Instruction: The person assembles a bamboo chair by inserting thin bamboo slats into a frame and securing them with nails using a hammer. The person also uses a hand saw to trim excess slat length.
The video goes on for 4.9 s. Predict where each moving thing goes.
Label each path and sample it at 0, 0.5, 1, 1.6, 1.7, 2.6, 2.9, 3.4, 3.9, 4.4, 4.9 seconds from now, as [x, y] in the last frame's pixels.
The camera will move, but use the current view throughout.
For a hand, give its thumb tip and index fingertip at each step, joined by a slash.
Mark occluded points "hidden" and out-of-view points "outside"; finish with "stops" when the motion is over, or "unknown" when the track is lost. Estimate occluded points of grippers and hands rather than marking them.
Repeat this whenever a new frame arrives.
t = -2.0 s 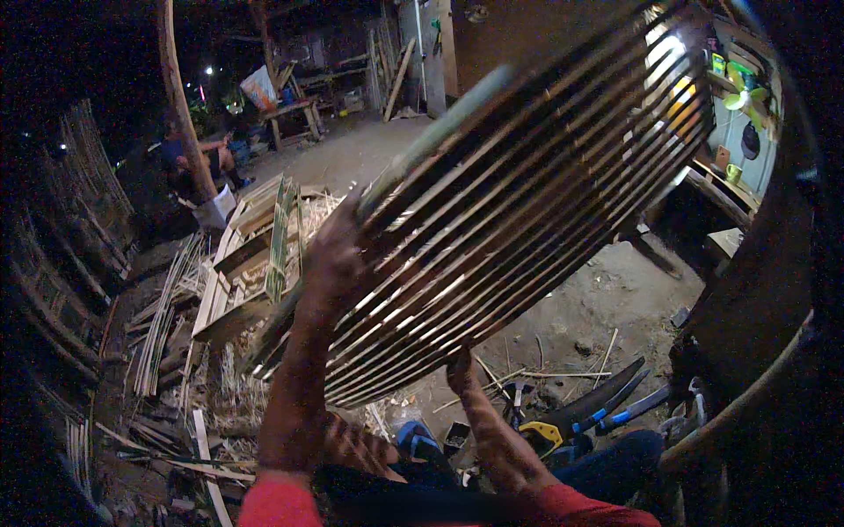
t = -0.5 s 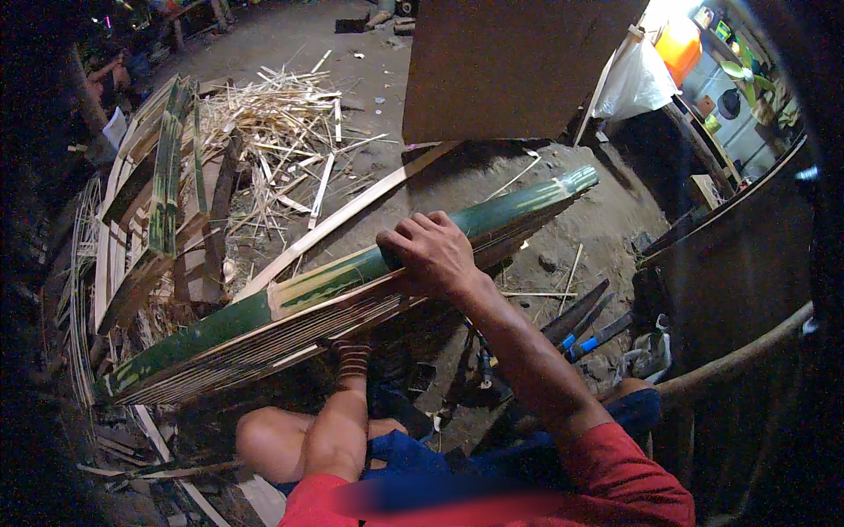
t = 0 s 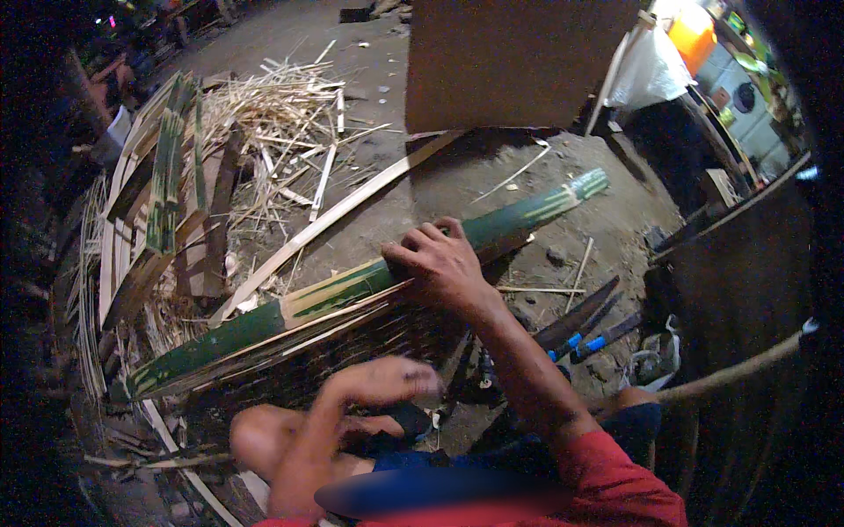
slatted bamboo frame: [363, 303] [363, 285] [362, 280] [350, 316] [352, 326] [349, 321] [339, 332] [323, 336] [349, 319] [280, 329] [280, 328]
long green bamboo strip: [332, 219] [328, 210] [319, 200] [315, 248] [315, 248] [305, 228] [199, 265] outside [343, 466] [218, 335] [224, 336]
left hand: [416, 374]/[424, 374] [321, 246]/[316, 230] [302, 238]/[311, 221] [216, 279]/[220, 273] [218, 257]/[221, 251] [305, 263]/[322, 238] [286, 246]/[295, 196] [262, 337]/[262, 288] [271, 314]/[283, 269] [306, 439]/[305, 433] [352, 461]/[350, 460]
right hand: [401, 288]/[386, 252] [356, 284]/[370, 258] [362, 263]/[370, 249] [369, 258]/[377, 254] [374, 269]/[382, 265] [391, 300]/[398, 299] [385, 286]/[392, 282] [378, 289]/[407, 266] [420, 257]/[416, 217] [415, 223]/[398, 199] [422, 229]/[406, 207]

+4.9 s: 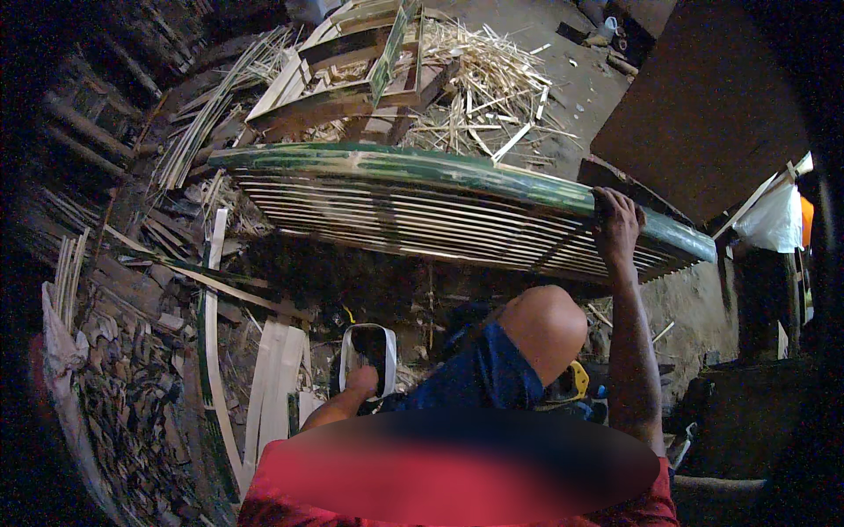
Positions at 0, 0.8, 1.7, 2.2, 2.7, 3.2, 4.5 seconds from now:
slatted bamboo frame: [442, 217] [480, 227] [470, 230] [540, 243] [579, 259] [593, 258] [631, 276]
long green bamboo strip: [442, 173] [518, 200] [490, 198] [713, 254] [718, 260] [737, 269] [684, 249]
claw hammer: [553, 355] [553, 355] [553, 355] [553, 355] [567, 325] [685, 297] [701, 277]
left hand: [371, 384]/[370, 382] [374, 373]/[371, 360] [368, 365]/[368, 361] [527, 209]/[525, 198] [592, 197]/[584, 184] [589, 202]/[583, 193] [702, 255]/[702, 248]
right hand: [599, 212]/[599, 190] [590, 229]/[594, 200] [592, 232]/[595, 203] [581, 233]/[592, 204] [565, 325]/[580, 324] [694, 284]/[696, 282] [707, 264]/[702, 266]

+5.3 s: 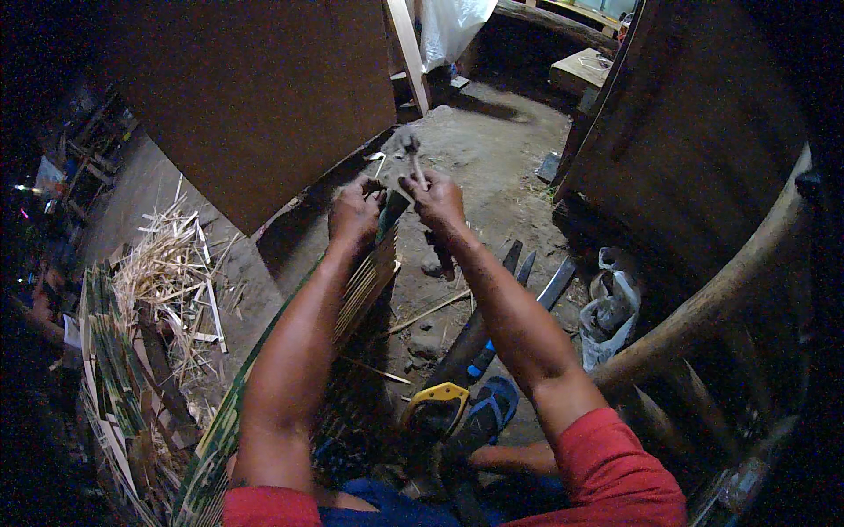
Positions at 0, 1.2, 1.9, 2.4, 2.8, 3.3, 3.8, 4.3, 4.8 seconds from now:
slatted bamboo frame: [346, 310] [352, 307] [355, 309] [355, 309] [355, 312] [350, 319] [331, 344] [318, 359] [248, 413]
long green bamboo strip: [248, 372] [239, 390] [246, 383] [247, 385] [247, 384] [242, 392] [264, 361] [270, 359] [221, 397]
claw hammer: [423, 191] [435, 197] [426, 205] [442, 175] [457, 177] [426, 202] [439, 192] [417, 213] [210, 401]
left hand: [378, 193]/[375, 184] [386, 193]/[386, 181] [396, 228]/[370, 185] [393, 223]/[369, 186] [395, 225]/[370, 186] [383, 243]/[355, 193] [368, 271]/[334, 223] [350, 304]/[320, 243] [223, 412]/[196, 384]
right hand: [407, 180]/[413, 184] [436, 242]/[432, 179] [441, 244]/[426, 178] [442, 236]/[443, 170] [441, 234]/[441, 174] [436, 247]/[431, 199] [436, 238]/[432, 195] [425, 246]/[427, 200] [247, 382]/[221, 366]

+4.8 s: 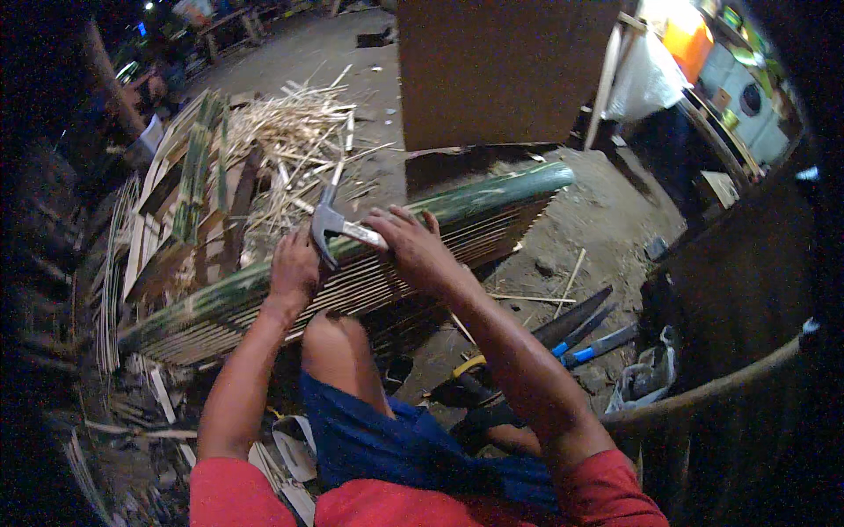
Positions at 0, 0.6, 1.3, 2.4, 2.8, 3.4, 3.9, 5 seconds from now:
slatted bamboo frame: [356, 277] [301, 294] [303, 292] [283, 299] [291, 298] [288, 302] [304, 298] [343, 282]
long green bamboo strip: [340, 248] [286, 250] [291, 246] [267, 263] [279, 261] [277, 271] [292, 263] [336, 251]
claw hammer: [363, 236] [369, 204] [370, 200] [377, 214] [378, 215] [375, 229] [401, 190] [399, 212]
left hand: [320, 265]/[315, 225] [338, 457]/[335, 453] [317, 446]/[314, 444] [315, 430]/[311, 427] [311, 428]/[309, 427] [315, 435]/[313, 435] [265, 350]/[262, 339] [365, 216]/[372, 202]
right hand: [390, 247]/[374, 220] [385, 216]/[375, 195] [387, 215]/[373, 193] [391, 222]/[378, 201] [395, 225]/[377, 204] [389, 227]/[378, 210] [396, 225]/[384, 181] [416, 277]/[398, 204]

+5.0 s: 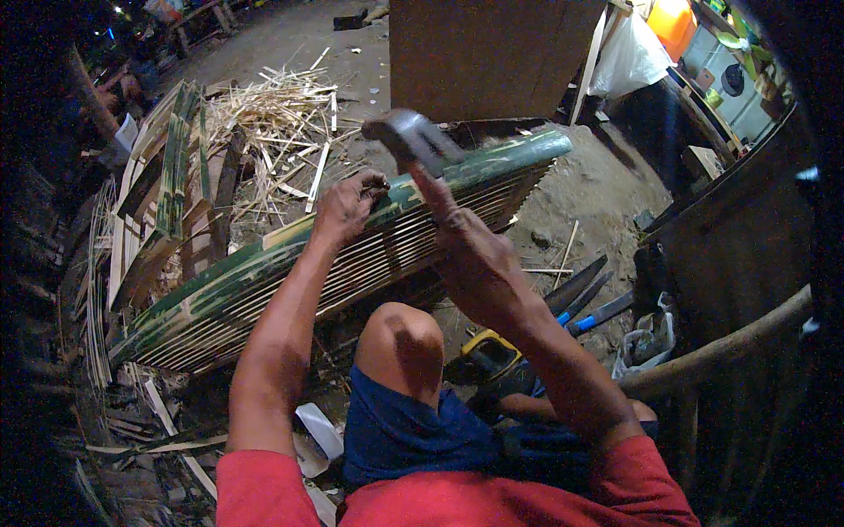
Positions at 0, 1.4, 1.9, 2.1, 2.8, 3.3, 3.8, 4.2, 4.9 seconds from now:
slatted bamboo frame: [350, 263] [346, 268] [341, 269] [342, 274] [326, 279] [261, 335] [260, 328] [269, 324] [322, 309]
long green bamboo strip: [340, 231] [332, 236] [328, 238] [330, 243] [310, 243] [250, 318] [247, 309] [261, 310] [317, 294]
claw hammer: [426, 180] [420, 210] [440, 181] [411, 215] [401, 198] [253, 306] [261, 302] [264, 306] [375, 261]
left hand: [370, 192]/[376, 177] [365, 243]/[362, 196] [366, 240]/[361, 192] [367, 241]/[362, 193] [374, 237]/[355, 187] [281, 421]/[276, 412] [343, 436]/[339, 435] [289, 423]/[286, 415] [211, 303]/[207, 291]
right hand: [443, 248]/[428, 171] [436, 257]/[425, 196] [449, 249]/[449, 183] [445, 265]/[430, 210] [431, 244]/[414, 187] [271, 303]/[267, 293] [287, 289]/[261, 266] [298, 292]/[260, 281] [403, 286]/[368, 237]

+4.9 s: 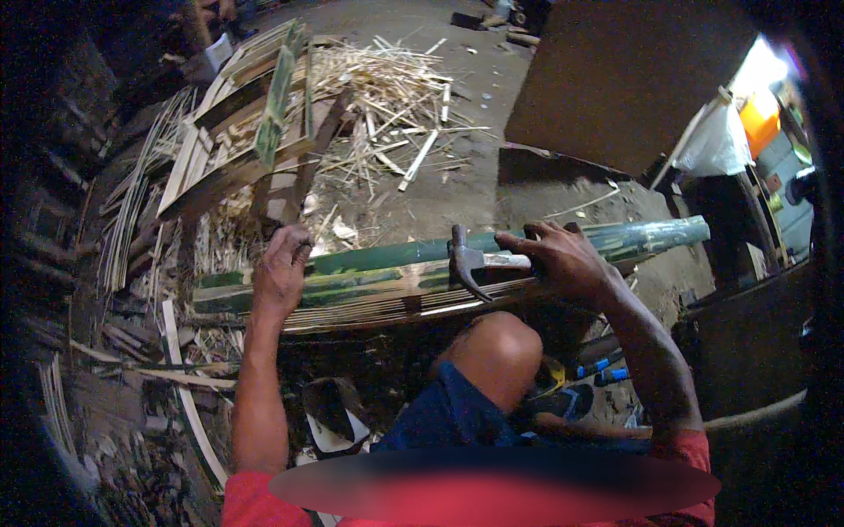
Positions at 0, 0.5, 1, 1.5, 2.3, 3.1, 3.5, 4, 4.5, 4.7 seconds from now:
slatted bamboo frame: [435, 290] [462, 289] [459, 283] [457, 289] [455, 290] [451, 290] [450, 285] [446, 286] [441, 290] [438, 289]
long green bamboo strip: [435, 274] [460, 273] [458, 265] [456, 270] [455, 270] [451, 264] [449, 259] [446, 258] [441, 261] [437, 260]
claw hammer: [505, 261] [523, 236] [498, 278] [479, 266] [509, 275] [484, 285] [471, 279] [476, 256] [489, 244] [457, 243]
left hand: [305, 246]/[306, 233] [419, 259]/[421, 253] [423, 252]/[427, 240] [426, 260]/[428, 250] [401, 301]/[408, 234] [382, 280]/[387, 237] [383, 276]/[387, 230] [383, 283]/[387, 234] [391, 278]/[388, 239] [400, 284]/[395, 236]
right hand: [524, 292]/[505, 236] [545, 280]/[532, 239] [520, 339]/[495, 268] [518, 338]/[491, 272] [522, 345]/[522, 269] [504, 347]/[492, 286] [500, 341]/[484, 284] [501, 321]/[484, 257] [506, 311]/[487, 243] [482, 297]/[471, 248]

